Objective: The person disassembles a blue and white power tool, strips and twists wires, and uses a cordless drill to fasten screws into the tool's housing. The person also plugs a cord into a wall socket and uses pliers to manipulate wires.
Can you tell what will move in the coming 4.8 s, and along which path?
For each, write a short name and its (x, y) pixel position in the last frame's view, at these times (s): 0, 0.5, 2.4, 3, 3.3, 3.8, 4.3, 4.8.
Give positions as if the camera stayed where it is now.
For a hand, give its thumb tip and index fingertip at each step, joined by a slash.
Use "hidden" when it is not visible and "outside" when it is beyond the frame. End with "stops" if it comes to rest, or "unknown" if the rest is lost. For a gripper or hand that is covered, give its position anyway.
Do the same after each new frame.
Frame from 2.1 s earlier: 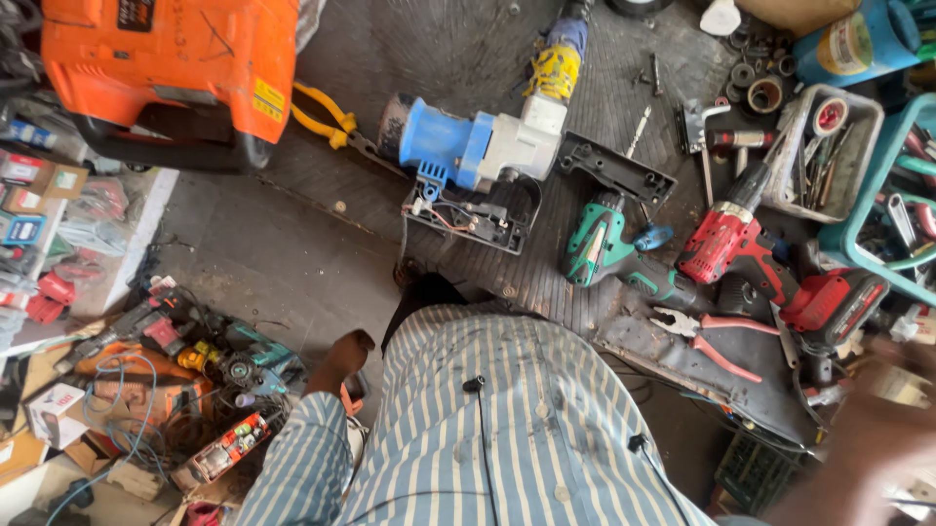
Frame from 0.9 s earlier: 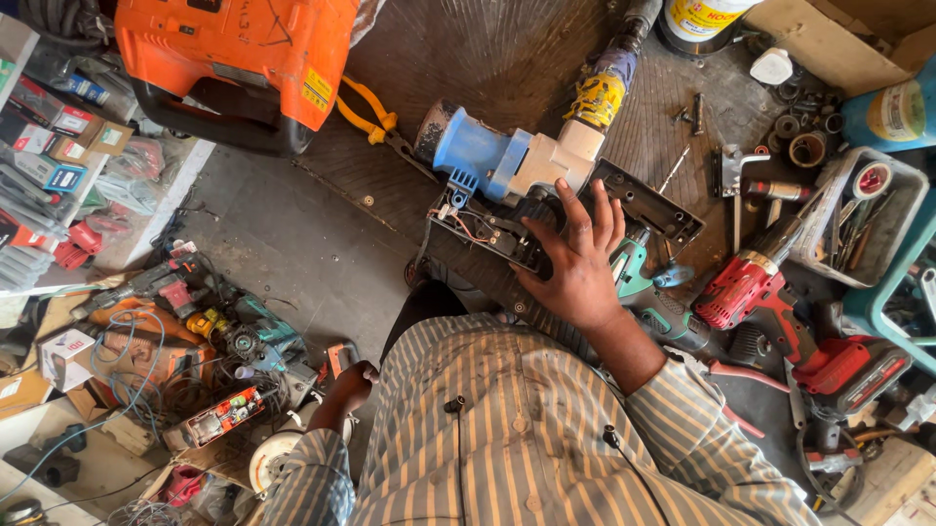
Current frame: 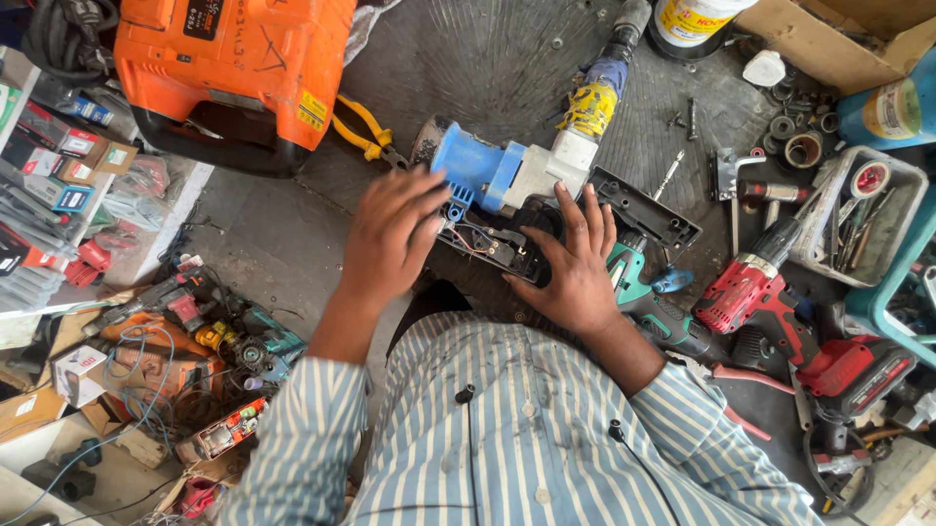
green cordless drill: (630, 281) (630, 281) (630, 281) (630, 281) (630, 281) (630, 281) (628, 245) (749, 248)
long screwdriver bit: (668, 175) (668, 175) (668, 175) (668, 175) (668, 175) (668, 175) (697, 128) (681, 169)
black power cord: hidden hidden hidden (430, 249) (419, 231) (401, 217) (389, 184) (386, 154)
left hand: (435, 219)/(440, 192) (462, 190)/(469, 175) (349, 185)/(335, 161) (328, 177)/(366, 163) (347, 185)/(366, 175) (413, 220)/(410, 202) (400, 195)/(405, 173) (405, 164)/(413, 138)
right hand: (511, 281)/(525, 230) (508, 282)/(521, 241) outside outside outside (544, 244)/(563, 197) (588, 293)/(666, 215) (750, 296)/(757, 216)

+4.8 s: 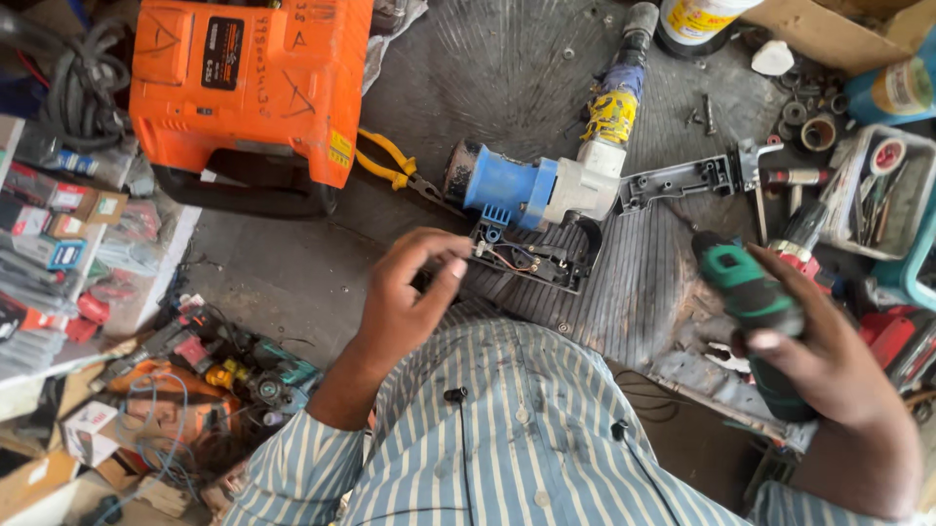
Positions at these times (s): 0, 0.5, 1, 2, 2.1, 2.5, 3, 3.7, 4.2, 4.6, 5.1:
green cordless drill: (749, 292) (420, 230) (401, 242) (453, 237) (450, 249) (452, 232) (392, 287) (313, 285) (315, 339) (282, 427) (351, 441)
long screwdriver bit: (679, 216) (534, 32) hidden hidden hidden hidden hidden hidden hidden hidden hidden
black power cord: (446, 260) hidden hidden hidden hidden (432, 280) stops
blue and white power tool: (557, 190) (557, 190) (547, 187) (549, 187) (547, 187) (549, 186) (549, 192) (553, 185) (559, 169) stops
left hand: (462, 264)/(465, 242) (482, 257)/(465, 202) (397, 297)/(380, 235) (429, 277)/(432, 209) (426, 280)/(464, 204) (436, 265)/(463, 209) (388, 332)/(416, 241) (353, 308)/(323, 248) (350, 350)/(339, 320) (309, 426)/(293, 399) (356, 426)/(360, 421)
right hand: (757, 338)/(750, 258) (597, 266)/(593, 199) (485, 251)/(466, 242) (488, 254)/(468, 246) (486, 255)/(473, 249) (487, 253)/(468, 238) (478, 257)/(464, 254) (481, 253)/(469, 243) (557, 130)/(561, 119) (572, 193)/(564, 180) (382, 338)/(387, 329)

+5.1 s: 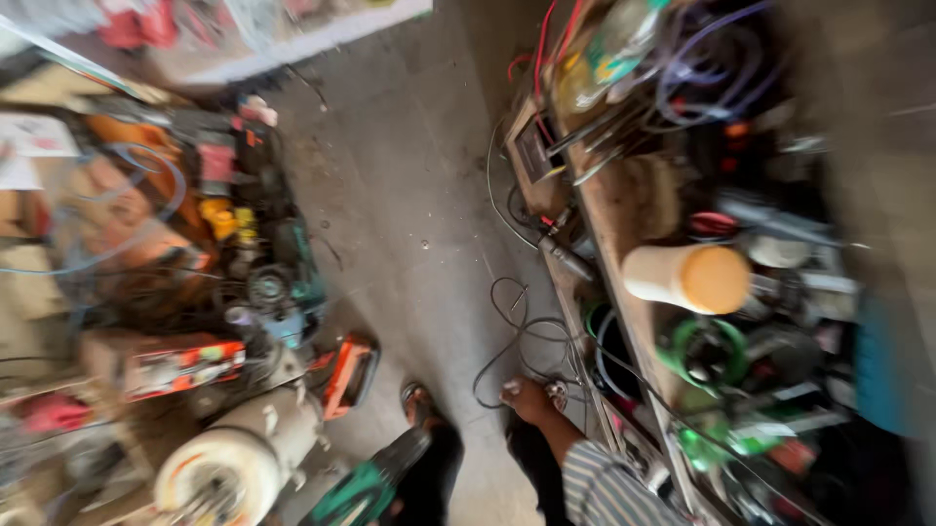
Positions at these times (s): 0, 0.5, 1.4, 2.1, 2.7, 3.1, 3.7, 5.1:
green cordless drill: (366, 491) (377, 446) outside outside hidden outside hidden outside
left hand: (394, 487)/(390, 470) (409, 402)/(406, 399) outside outside unknown
right hand: (479, 380)/(486, 370) (477, 287)/(479, 290) outside unknown

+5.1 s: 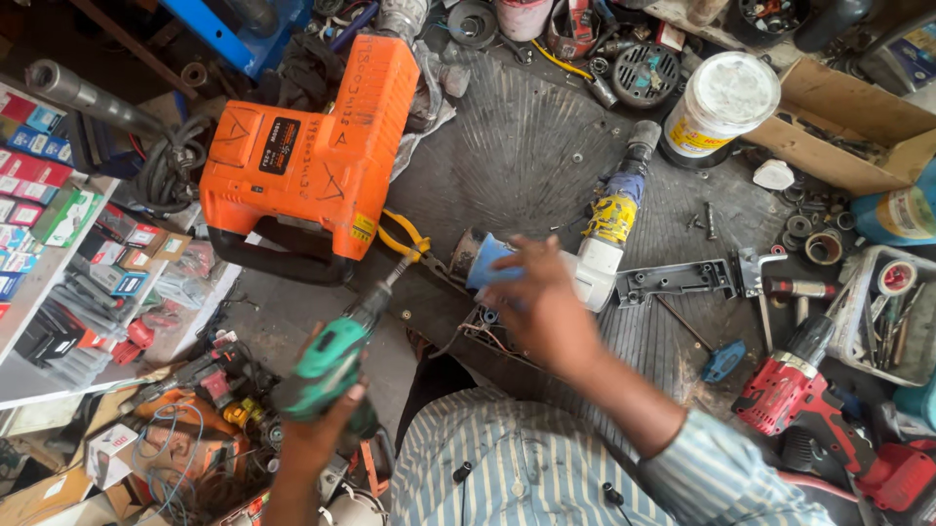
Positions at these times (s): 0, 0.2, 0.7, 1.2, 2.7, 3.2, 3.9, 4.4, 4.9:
green cordless drill: (328, 365) (407, 323) (502, 149) (496, 153) (496, 153) (496, 153) (502, 150) (443, 203) (449, 408)
long screwdriver bit: (401, 267) (393, 214) (483, 71) (495, 64) (495, 64) (495, 64) (496, 58) (513, 188) (535, 357)
black power cord: (443, 345) (443, 345) (443, 345) (443, 345) (502, 334) (506, 330) (450, 339) stops
blue and white power tool: (573, 275) (573, 275) (573, 275) (573, 275) (561, 276) (560, 274) (558, 276) (553, 281) (550, 280)
left hand: (361, 386)/(325, 329) (412, 362)/(380, 297) (480, 162)/(519, 101) (440, 257)/(444, 231) (527, 365)/(518, 340) (528, 361)/(529, 349) (486, 184)/(493, 109) (469, 239)/(467, 199) (431, 461)/(411, 371)
right hand: (497, 299)/(497, 293) (541, 221)/(544, 211) (548, 229)/(543, 223) (578, 243)/(577, 225) (538, 360)/(535, 345) (539, 369)/(552, 322) (535, 363)/(533, 349) (529, 366)/(536, 327) (519, 364)/(538, 320)

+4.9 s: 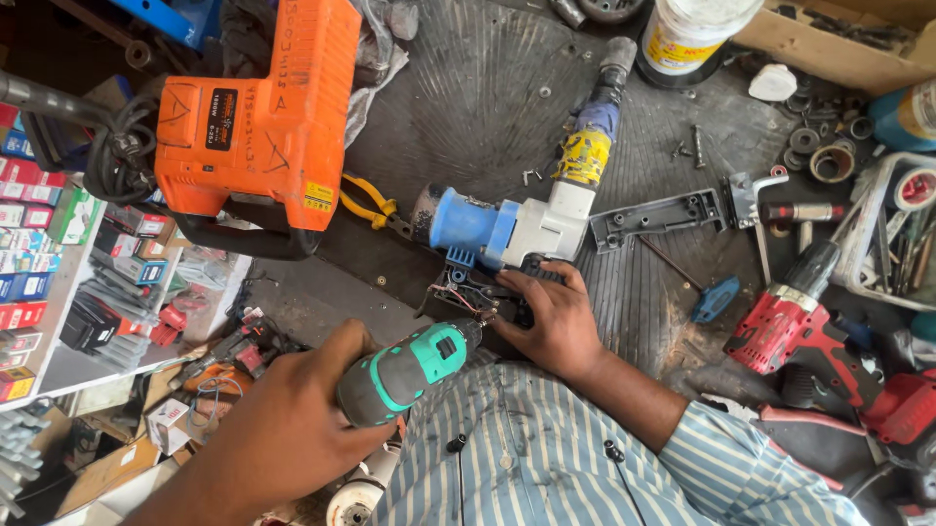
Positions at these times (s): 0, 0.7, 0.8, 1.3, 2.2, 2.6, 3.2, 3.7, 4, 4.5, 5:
green cordless drill: (409, 373) (420, 370) (420, 370) (466, 373) (421, 111) (436, 111) stops
long screwdriver bit: (487, 316) (493, 315) (494, 315) hidden hidden (412, 4) stops
black power cord: (423, 304) (423, 304) (423, 304) (423, 304) (423, 304) (423, 304) (428, 275) (419, 269) (413, 272) (428, 266) (416, 282)
blue and white power tool: (519, 231) (512, 231) (512, 230) (515, 229) (525, 225) (529, 225) (529, 221) (529, 221) (529, 221) (525, 216) (533, 218)
left hand: (390, 426)/(364, 340) (398, 424)/(379, 342) (400, 424)/(385, 342) (415, 412)/(475, 316) (401, 151)/(418, 61) (415, 154)/(419, 118) (450, 275)/(444, 277) (432, 267)/(428, 269) (423, 274)/(425, 265) (448, 261)/(447, 270) (433, 283)/(435, 279)
right hand: (494, 321)/(507, 275) (492, 320)/(501, 273) (492, 320)/(500, 274) (497, 320)/(496, 303) (500, 317)/(502, 304) (502, 310)/(504, 299) (481, 275)/(481, 260) (502, 166)/(509, 153) (501, 175)/(499, 155) (460, 292)/(463, 269) (444, 277)/(448, 269)

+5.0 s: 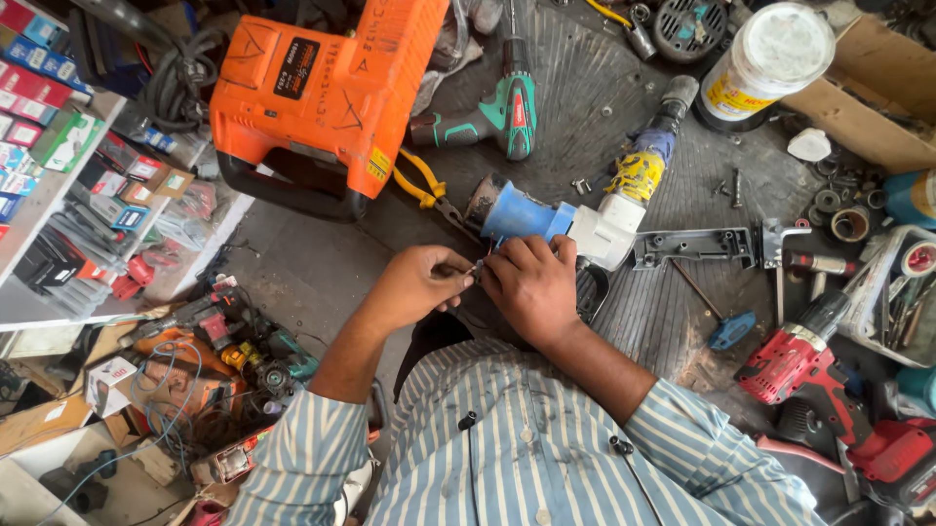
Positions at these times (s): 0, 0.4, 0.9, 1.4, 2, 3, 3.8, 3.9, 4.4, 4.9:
black power cord: (453, 273) (463, 263) (455, 265) (453, 271) (456, 274) (456, 292) (371, 361) (391, 351) (461, 363) (394, 311)
left hand: (470, 277)/(470, 273) (466, 261)/(469, 247) (474, 262)/(476, 259) (465, 262)/(465, 263) (459, 274)/(467, 257) (468, 309)/(464, 297) (369, 331)/(382, 352) (387, 332)/(406, 352) (458, 356)/(447, 373) (375, 285)/(418, 264)
right hand: (486, 272)/(491, 265) (496, 282)/(507, 278) (492, 268)/(488, 238) (481, 255)/(483, 248) (485, 274)/(488, 261) (484, 273)/(488, 264) (489, 281)/(485, 283) (483, 296)/(479, 296) (487, 375)/(491, 360) (463, 334)/(455, 290)

